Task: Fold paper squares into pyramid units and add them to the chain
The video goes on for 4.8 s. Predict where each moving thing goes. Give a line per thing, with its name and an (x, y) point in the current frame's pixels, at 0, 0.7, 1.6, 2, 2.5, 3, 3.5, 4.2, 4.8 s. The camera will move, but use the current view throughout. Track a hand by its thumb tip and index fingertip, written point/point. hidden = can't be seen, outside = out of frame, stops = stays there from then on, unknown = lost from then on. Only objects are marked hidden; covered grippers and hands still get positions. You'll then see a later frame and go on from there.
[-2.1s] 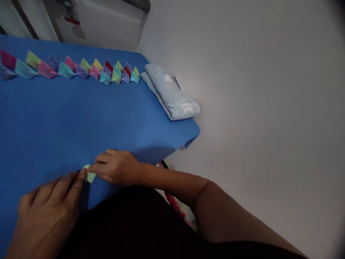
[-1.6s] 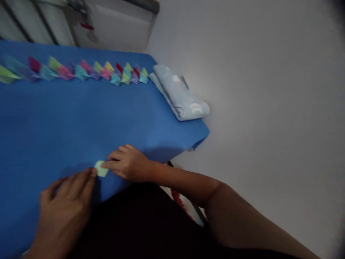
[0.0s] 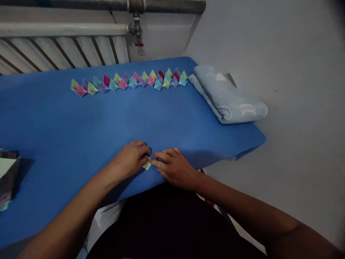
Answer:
small light green origami unit: (147, 163) (144, 166) (146, 156) (147, 156) (148, 156) (148, 151) (148, 159) (149, 156) (149, 155)
left hand: (146, 155)/(151, 155) (139, 164)/(146, 159) (147, 158)/(142, 160) (149, 159)/(142, 164) (146, 157)/(145, 161) (146, 154)/(148, 155) (145, 163)/(149, 160) (146, 157)/(147, 160) (145, 156)/(144, 161)
right hand: (158, 169)/(150, 162) (160, 164)/(154, 159) (149, 160)/(154, 167) (150, 159)/(153, 164) (151, 156)/(152, 161) (152, 153)/(150, 154) (156, 161)/(152, 161) (153, 157)/(155, 160) (154, 156)/(154, 157)

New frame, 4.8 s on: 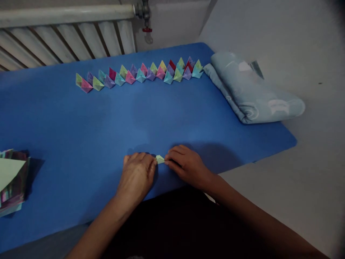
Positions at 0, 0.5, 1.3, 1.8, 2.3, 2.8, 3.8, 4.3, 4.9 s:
left hand: (155, 160)/(154, 165) (155, 160)/(155, 164) (154, 158)/(152, 165) (150, 170)/(154, 160) (151, 171)/(156, 161) (156, 173)/(159, 160) (153, 175)/(157, 163) (152, 175)/(156, 164) (150, 174)/(156, 164)

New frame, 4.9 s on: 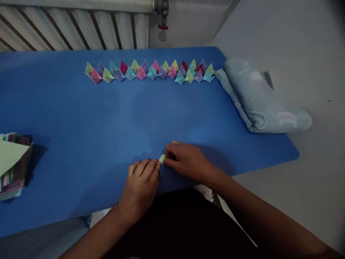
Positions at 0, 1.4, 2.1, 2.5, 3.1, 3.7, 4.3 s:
small light green origami unit: (162, 159) (147, 117) (149, 121) stops
left hand: (155, 174)/(162, 164) (142, 122)/(146, 117) (143, 120)/(146, 117) (148, 121)/(149, 121) (146, 120)/(148, 122) (142, 118)/(142, 121) (143, 118)/(144, 122)
right hand: (165, 158)/(169, 160) (154, 121)/(153, 123) (155, 121)/(151, 121) (153, 121)/(149, 122) (151, 122)/(149, 125) (156, 117)/(154, 120) (153, 118)/(150, 122)

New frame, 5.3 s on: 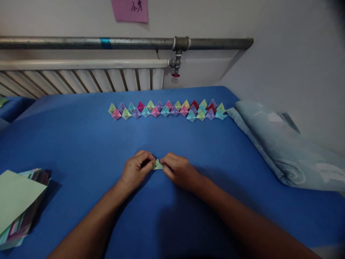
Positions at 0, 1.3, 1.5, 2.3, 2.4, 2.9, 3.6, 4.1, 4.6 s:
left hand: (154, 161)/(155, 164) (158, 164)/(156, 162) (157, 164)/(157, 163) (155, 163)/(154, 163) (154, 163)/(154, 163) (153, 161)/(155, 165) (148, 153)/(151, 155) (153, 157)/(156, 158) (155, 158)/(159, 158)
right hand: (164, 164)/(160, 167) (165, 165)/(161, 169) (165, 165)/(161, 168) (164, 165)/(161, 169) (164, 165)/(161, 169) (163, 167)/(161, 171) (162, 168)/(159, 172) (164, 158)/(162, 160) (160, 164)/(157, 164)

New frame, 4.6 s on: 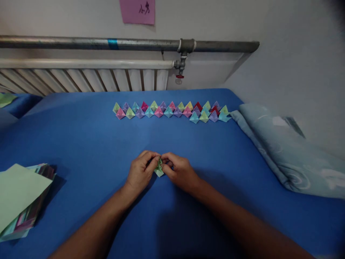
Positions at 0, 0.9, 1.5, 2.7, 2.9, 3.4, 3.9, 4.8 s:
small light green origami unit: (159, 168) (163, 165) (161, 166) (160, 169) (161, 168) (157, 159) (160, 162) (160, 166)
left hand: (158, 157)/(162, 158) (160, 161)/(161, 161) (163, 164)/(161, 162) (157, 161)/(158, 166) (156, 161)/(158, 166) (155, 156)/(156, 154) (153, 151)/(156, 154) (160, 163)/(159, 161)
right hand: (163, 164)/(159, 164) (164, 160)/(162, 161) (162, 161)/(161, 163) (164, 161)/(163, 166) (164, 161)/(163, 166) (160, 168)/(161, 164) (170, 161)/(166, 162) (165, 166)/(163, 159)

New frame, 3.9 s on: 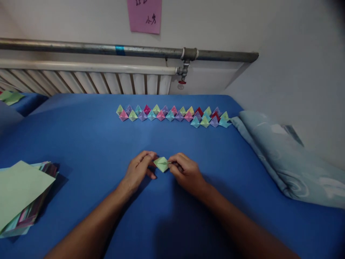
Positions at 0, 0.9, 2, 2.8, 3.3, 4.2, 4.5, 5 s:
small light green origami unit: (162, 164) (161, 169) (163, 172) (162, 170) (160, 167) (162, 168) (161, 165) (185, 123)
left hand: (155, 153)/(158, 156) (161, 165)/(160, 163) (160, 163)/(161, 168) (159, 161)/(161, 164) (147, 162)/(149, 163) (154, 163)/(153, 169) stops
right hand: (171, 163)/(168, 165) (166, 168)/(164, 162) (166, 164)/(163, 168) (165, 162)/(163, 166) (176, 163)/(173, 167) (162, 180)/(161, 178) (167, 173)/(165, 175) (190, 126)/(186, 128)

